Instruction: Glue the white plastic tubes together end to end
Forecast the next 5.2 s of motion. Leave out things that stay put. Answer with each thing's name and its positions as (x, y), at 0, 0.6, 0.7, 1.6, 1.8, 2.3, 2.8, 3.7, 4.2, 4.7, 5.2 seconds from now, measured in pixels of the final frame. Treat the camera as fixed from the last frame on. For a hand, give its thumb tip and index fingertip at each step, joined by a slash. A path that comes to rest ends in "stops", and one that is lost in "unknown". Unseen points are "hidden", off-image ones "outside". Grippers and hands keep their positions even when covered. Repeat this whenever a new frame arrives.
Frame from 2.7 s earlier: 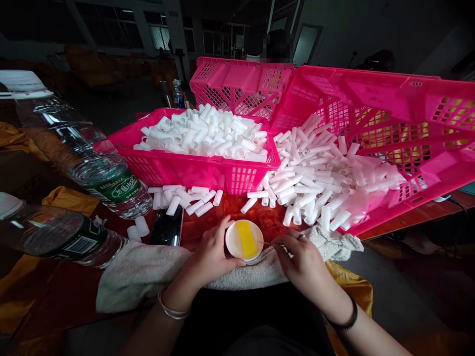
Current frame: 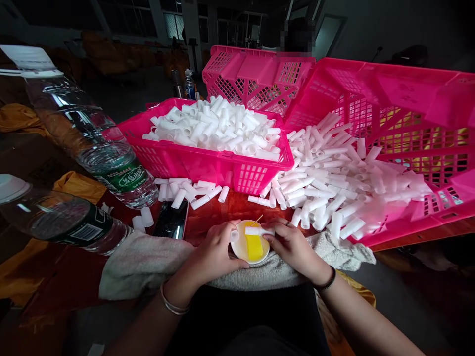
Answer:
short white plastic tube: (234, 235) (234, 235) (234, 235) (234, 230) (249, 243) (266, 272) hidden hidden hidden hidden hidden
long white plastic tube: (258, 231) (259, 233) (260, 232) (276, 231) (279, 244) (286, 269) hidden hidden hidden hidden hidden
short white plastic tube: hidden hidden hidden hidden hidden hidden hidden (225, 233) (235, 237) (234, 234) (233, 234)
long white plastic tube: (260, 201) (260, 201) (260, 201) (260, 201) (260, 201) (260, 201) (260, 201) (284, 215) (262, 235) stops
left hand: (246, 267)/(242, 227) (245, 266)/(241, 227) (245, 265)/(241, 227) (238, 237)/(239, 229) (249, 246)/(251, 233) (264, 278)/(262, 272) (218, 216)/(219, 206) (239, 249)/(229, 228) (248, 267)/(242, 226) stops
right hand: (265, 236)/(260, 234) (266, 234)/(262, 227) (267, 234)/(263, 232) (283, 240)/(280, 231) (284, 253)/(278, 240) (291, 273)/(286, 276) unknown

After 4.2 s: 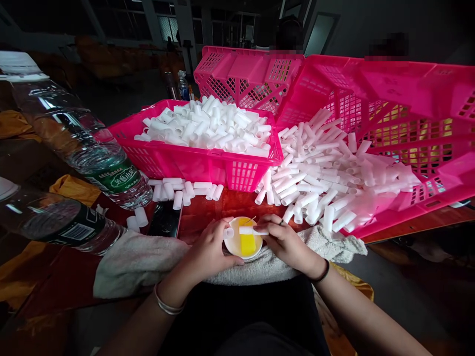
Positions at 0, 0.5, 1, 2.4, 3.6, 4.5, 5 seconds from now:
short white plastic tube: (229, 233) (227, 231) (226, 231) (342, 282) hidden hidden hidden
long white plastic tube: (253, 230) (255, 230) (254, 231) (358, 293) hidden hidden hidden
short white plastic tube: hidden hidden hidden hidden (228, 232) (228, 227) (252, 252)
long white plastic tube: hidden hidden hidden hidden (252, 233) (254, 235) (269, 252)
left hand: (241, 262)/(235, 222) (239, 260)/(233, 223) (239, 260)/(233, 222) (213, 201)/(214, 194) (241, 264)/(235, 223) (236, 252)/(236, 223) (251, 257)/(252, 251)
right hand: (261, 235)/(252, 229) (259, 232)/(254, 225) (260, 235)/(257, 232) (347, 279)/(344, 269) (261, 239)/(254, 237) (264, 242)/(259, 242) (277, 245)/(279, 257)

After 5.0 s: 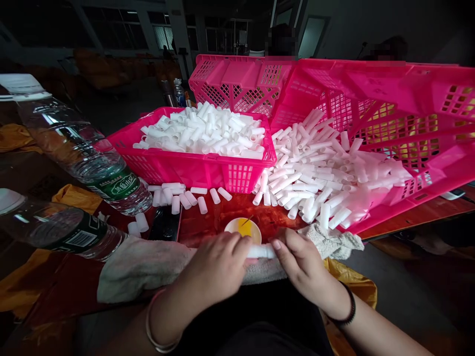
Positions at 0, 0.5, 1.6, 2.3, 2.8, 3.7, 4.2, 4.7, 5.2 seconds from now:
short white plastic tube: (250, 252) (349, 304) hidden hidden hidden hidden hidden hidden hidden
long white plastic tube: (266, 251) (360, 298) hidden hidden hidden hidden hidden hidden hidden
short white plastic tube: (203, 205) (202, 206) (229, 235) (227, 234) (217, 255) (229, 243) (243, 251) (246, 253) (246, 246)
long white plastic tube: hidden hidden (252, 238) (252, 239) (257, 235) (274, 238) (272, 249) (269, 250) (262, 240)
left hand: (249, 257)/(250, 251) (201, 211)/(214, 205) (241, 265)/(234, 231) (240, 263)/(233, 223) (233, 259)/(227, 251) (231, 253)/(235, 244) (242, 258)/(244, 242) (244, 260)/(246, 253) (247, 254)/(247, 244)
right hand: (272, 243)/(274, 255) (323, 229)/(319, 227) (261, 243)/(252, 236) (260, 245)/(254, 238) (267, 241)/(266, 235) (282, 246)/(279, 235) (279, 256)/(271, 247) (275, 256)/(265, 250) (261, 236)/(264, 241)

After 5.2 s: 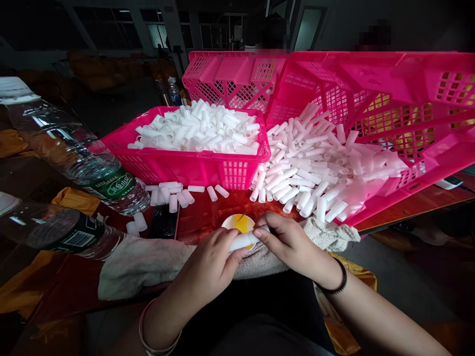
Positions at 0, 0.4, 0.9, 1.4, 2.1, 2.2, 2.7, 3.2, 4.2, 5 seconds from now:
short white plastic tube: (240, 241) (244, 244) (268, 256) (290, 245) (290, 221) (283, 223) (283, 228) (282, 228) (281, 227) (350, 301)
long white plastic tube: (257, 234) (257, 237) (276, 249) (306, 239) (307, 234) (300, 235) (298, 241) (297, 242) (295, 239) (359, 298)
left hand: (242, 249)/(242, 240) (250, 251)/(246, 259) (284, 259)/(278, 275) (294, 254)/(299, 247) (291, 240)/(287, 227) (291, 245)/(288, 239) (289, 247)/(294, 229) (287, 246)/(290, 228) (287, 244)/(290, 233) (260, 275)/(267, 277)
right hand: (255, 231)/(258, 236) (254, 219)/(264, 236) (273, 228)/(287, 248) (335, 254)/(331, 254) (317, 241)/(312, 230) (310, 244)/(307, 233) (305, 247)/(305, 242) (303, 248)/(301, 243) (307, 248)/(303, 247) (374, 265)/(374, 255)

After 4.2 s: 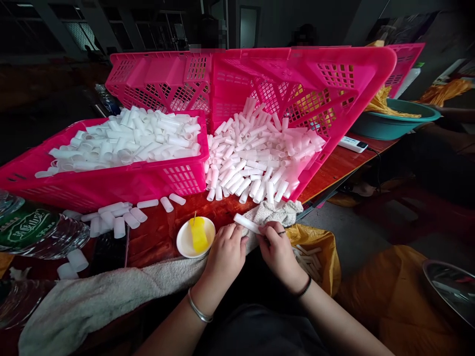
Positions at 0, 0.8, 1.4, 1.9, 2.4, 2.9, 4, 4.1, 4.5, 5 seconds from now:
short white plastic tube: (242, 221) (304, 267) hidden hidden hidden hidden hidden hidden hidden hidden
long white plastic tube: (255, 228) (310, 262) hidden hidden hidden hidden hidden hidden hidden hidden
short white plastic tube: (167, 204) (167, 204) (168, 212) (169, 241) (182, 242) (184, 240) (172, 242) (178, 243) (199, 274) (285, 268)
long white plastic tube: hidden hidden (271, 200) (216, 228) (204, 236) (202, 243) (203, 232) (198, 232) (208, 265) (298, 262)
left hand: (244, 236)/(245, 225) (212, 276)/(219, 276) (162, 213)/(172, 210) (159, 244)/(168, 232) (195, 260)/(181, 231) (201, 266)/(186, 231) (178, 247)/(177, 235) (173, 248)/(178, 236) (207, 271)/(209, 278) (188, 235)/(197, 217)
right hand: (260, 234)/(258, 234) (315, 231)/(316, 223) (265, 194)/(273, 178) (220, 228)/(222, 224) (211, 239)/(202, 231) (210, 239)/(204, 237) (212, 236)/(208, 230) (206, 235)/(205, 226) (204, 250)/(214, 266) (289, 252)/(294, 254)

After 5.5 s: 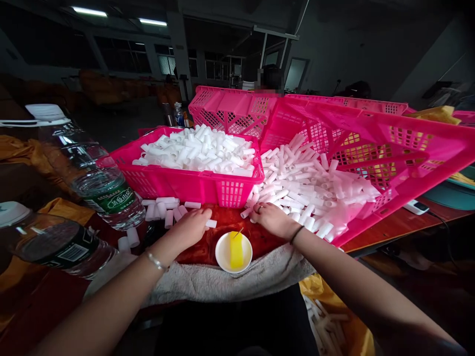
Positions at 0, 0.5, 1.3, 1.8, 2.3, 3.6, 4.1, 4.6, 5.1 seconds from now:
short white plastic tube: (210, 223) (218, 248) (220, 250) (219, 250) (219, 251) (257, 291) (344, 309) hidden hidden
long white plastic tube: (247, 212) (241, 239) (242, 244) (244, 256) (245, 256) (270, 286) (360, 301) hidden hidden
short white plastic tube: hidden hidden hidden hidden hidden hidden hidden (192, 228) (213, 252)
left hand: (205, 226)/(210, 224) (228, 279)/(224, 242) (232, 278)/(226, 239) (231, 279)/(226, 239) (233, 278)/(226, 239) (263, 300)/(262, 303) (179, 210)/(172, 206) (194, 228)/(195, 215) (222, 268)/(219, 246)
right hand: (256, 219)/(253, 218) (248, 246)/(241, 238) (249, 249)/(243, 241) (251, 261)/(246, 260) (251, 256)/(247, 251) (272, 270)/(275, 291) (346, 266)/(350, 270) unknown

